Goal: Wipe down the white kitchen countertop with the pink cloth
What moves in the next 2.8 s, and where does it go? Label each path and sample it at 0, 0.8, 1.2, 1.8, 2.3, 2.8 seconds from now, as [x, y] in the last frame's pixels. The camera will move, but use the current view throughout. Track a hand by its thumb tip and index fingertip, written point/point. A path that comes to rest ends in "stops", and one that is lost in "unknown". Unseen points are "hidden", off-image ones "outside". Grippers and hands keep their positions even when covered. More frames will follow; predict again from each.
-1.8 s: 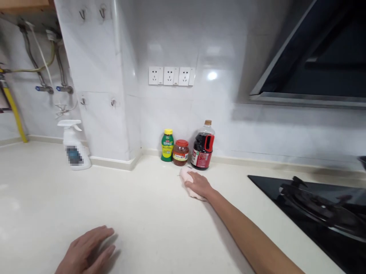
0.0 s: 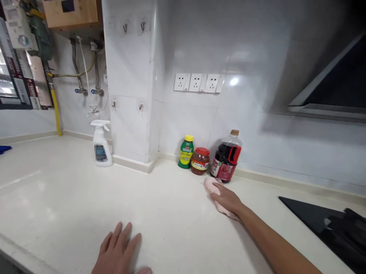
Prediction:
pink cloth: [217, 196] [129, 220] outside outside outside outside
left hand: [140, 268]/[139, 238] [110, 253]/[119, 239] [102, 257]/[115, 242] outside/[103, 267] outside outside
right hand: [213, 194]/[213, 184] [130, 233]/[121, 216] outside outside outside outside

